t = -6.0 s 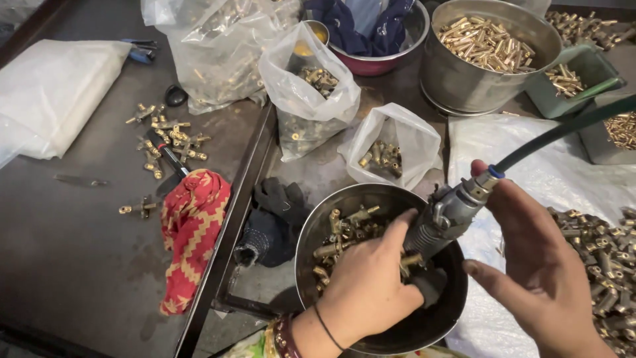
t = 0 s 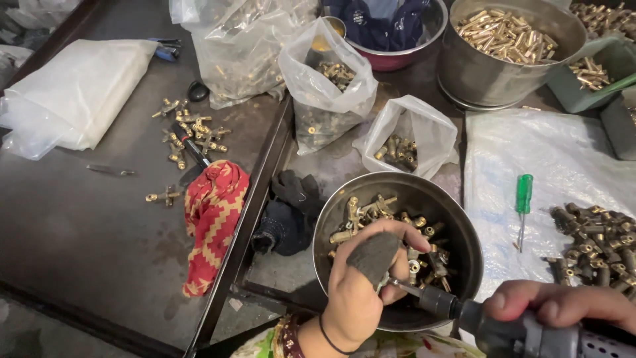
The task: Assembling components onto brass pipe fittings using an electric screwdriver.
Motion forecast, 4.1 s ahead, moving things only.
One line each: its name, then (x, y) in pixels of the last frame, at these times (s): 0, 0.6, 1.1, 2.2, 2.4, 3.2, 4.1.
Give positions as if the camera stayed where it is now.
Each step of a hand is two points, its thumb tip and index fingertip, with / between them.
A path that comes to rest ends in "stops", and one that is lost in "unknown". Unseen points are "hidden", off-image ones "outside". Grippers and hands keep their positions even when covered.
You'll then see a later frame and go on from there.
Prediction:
gray electric screwdriver: (522, 336) (510, 337) (538, 346) (515, 352) (514, 354) (599, 262) (547, 269)
green-handled screwdriver: (523, 204) (523, 204) (523, 204) (523, 204) (523, 204) (523, 204) (569, 181)
brass pipe fitting: (383, 280) (387, 277) (383, 282) (393, 290) (389, 291) (369, 269) (370, 255)
left hand: (380, 234)/(420, 246) (391, 239)/(419, 246) (387, 238)/(417, 248) (392, 254)/(419, 258) (388, 248)/(418, 256) (370, 232)/(387, 227) (378, 225)/(398, 249)
right hand: (567, 333)/(545, 321) (556, 355)/(533, 336) (600, 336)/(562, 322) (575, 354)/(552, 338) outside/(555, 339) (615, 262)/(584, 241) (565, 187)/(567, 181)

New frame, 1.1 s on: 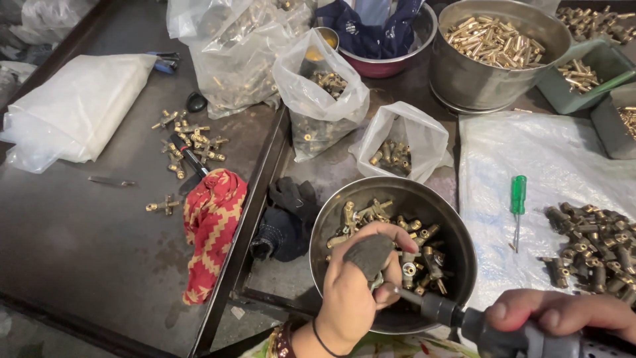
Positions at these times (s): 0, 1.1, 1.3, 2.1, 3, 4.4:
gray electric screwdriver: (527, 340) (506, 348) (505, 350) (590, 257) (539, 265) (539, 265)
green-handled screwdriver: (518, 205) (518, 205) (518, 205) (518, 205) (561, 178) (448, 290)
brass pipe fitting: (376, 281) (385, 289) (381, 290) (363, 270) (364, 256) (375, 274)
left hand: (378, 238)/(409, 248) (383, 254)/(410, 257) (378, 248)/(410, 255) (364, 233)/(380, 228) (371, 226)/(392, 249) (379, 245)/(406, 251)
right hand: (591, 330)/(554, 317) (568, 349)/(544, 334) (574, 357)/(547, 335) (608, 257)/(578, 237) (560, 184)/(562, 178) (466, 297)/(465, 311)

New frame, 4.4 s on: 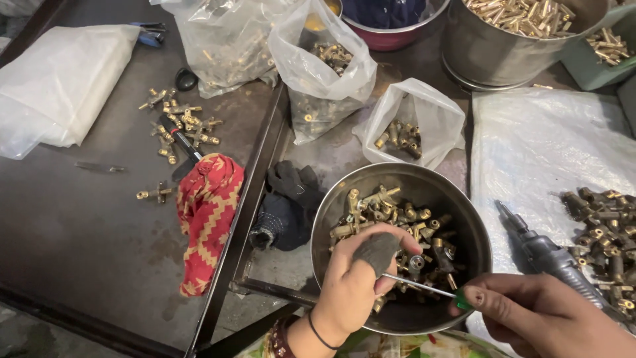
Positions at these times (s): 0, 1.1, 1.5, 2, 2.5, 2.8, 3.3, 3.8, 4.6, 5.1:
green-handled screwdriver: (461, 298) (455, 288) (462, 293) (468, 309) (465, 307) (455, 305) (451, 292) (468, 295) (469, 295) (479, 299)
brass pipe fitting: (379, 275) (368, 265) (370, 266) (374, 273) (374, 274) (381, 278) (371, 265) stops
left hand: (383, 244)/(412, 251) (376, 232)/(395, 249) (375, 228)/(400, 248) (379, 237)/(406, 251) (374, 236)/(403, 248) (383, 249)/(412, 253) (376, 234)/(400, 249) stops
right hand: (473, 294)/(471, 308) (459, 314)/(477, 303) (461, 297)/(463, 308) (459, 300)/(462, 328) (461, 301)/(464, 325) (454, 307)/(453, 324) (447, 316)/(460, 300) (455, 308)/(451, 288) (457, 308)/(456, 280) (450, 306)/(460, 282)

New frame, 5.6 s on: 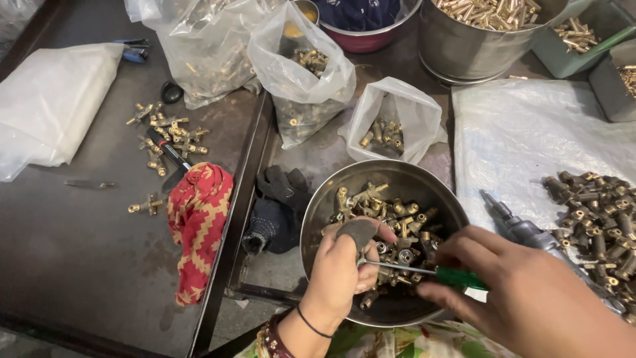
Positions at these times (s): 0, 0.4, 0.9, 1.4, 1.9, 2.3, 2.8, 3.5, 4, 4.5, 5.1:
green-handled screwdriver: (449, 275) (448, 275) (448, 279) (446, 283) (455, 285) (459, 290) (450, 286) (449, 285) (448, 283) (453, 284) (518, 223)
left hand: (364, 229)/(387, 240) (363, 226)/(387, 240) (364, 227)/(387, 241) (363, 231)/(386, 242) (365, 225)/(391, 242) (364, 226)/(389, 242) (363, 224)/(387, 239) (362, 224)/(386, 240) (363, 225)/(387, 242) (365, 225)/(390, 244) (380, 242)/(397, 217)
right hand: (441, 288)/(448, 270) (437, 291)/(447, 268) (436, 296)/(444, 265) (441, 298)/(445, 271) (432, 289)/(450, 270) (436, 291)/(449, 274) (433, 295)/(434, 276) (432, 300)/(442, 268) (439, 297)/(448, 271) (447, 297)/(448, 274) (493, 227)/(516, 212)

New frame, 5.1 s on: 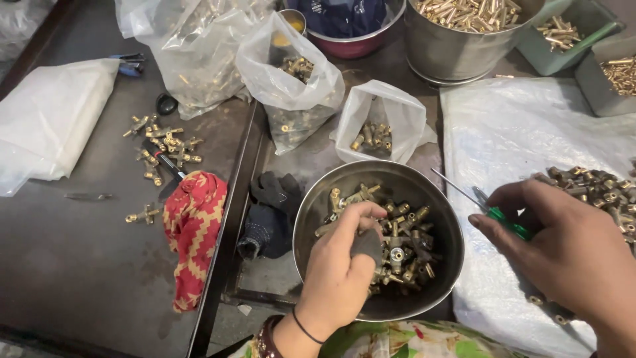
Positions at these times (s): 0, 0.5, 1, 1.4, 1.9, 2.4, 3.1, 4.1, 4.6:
green-handled screwdriver: (499, 217) (517, 265) (506, 281) (495, 284) (493, 279) (505, 266) (496, 281) (468, 302) (455, 300)
brass pipe fitting: (347, 253) (345, 245) (362, 254) (365, 252) (370, 249) (372, 246) (375, 243) (380, 277) (376, 283)
left hand: (366, 240)/(381, 215) (342, 215)/(368, 240) (356, 232)/(376, 235) (375, 267)/(383, 198) (351, 208)/(382, 188) (409, 241)/(409, 206) (369, 185)/(412, 222) (390, 229)/(410, 224) (392, 227)/(414, 243)
right hand: (475, 222)/(497, 206) (494, 270)/(512, 258) (488, 286)/(500, 273) (482, 292)/(493, 280) (484, 290)/(488, 276) (497, 273)/(499, 260) (489, 292)/(487, 266) (470, 323)/(442, 290) (450, 319)/(431, 294)

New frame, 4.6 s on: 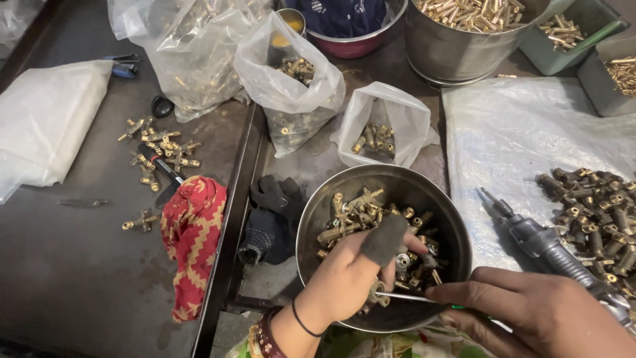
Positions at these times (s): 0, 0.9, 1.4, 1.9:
green-handled screwdriver: (459, 307) (447, 298) (452, 297) (476, 293)
brass pipe fitting: (378, 292) (369, 265) (384, 285) (378, 278)
left hand: (394, 234)/(417, 249) (354, 214)/(385, 220) (390, 226)/(415, 253) (389, 231)/(423, 262)
right hand: (454, 327)/(434, 301) (437, 315)/(431, 284) (462, 323)/(439, 293) (473, 307)/(453, 289)

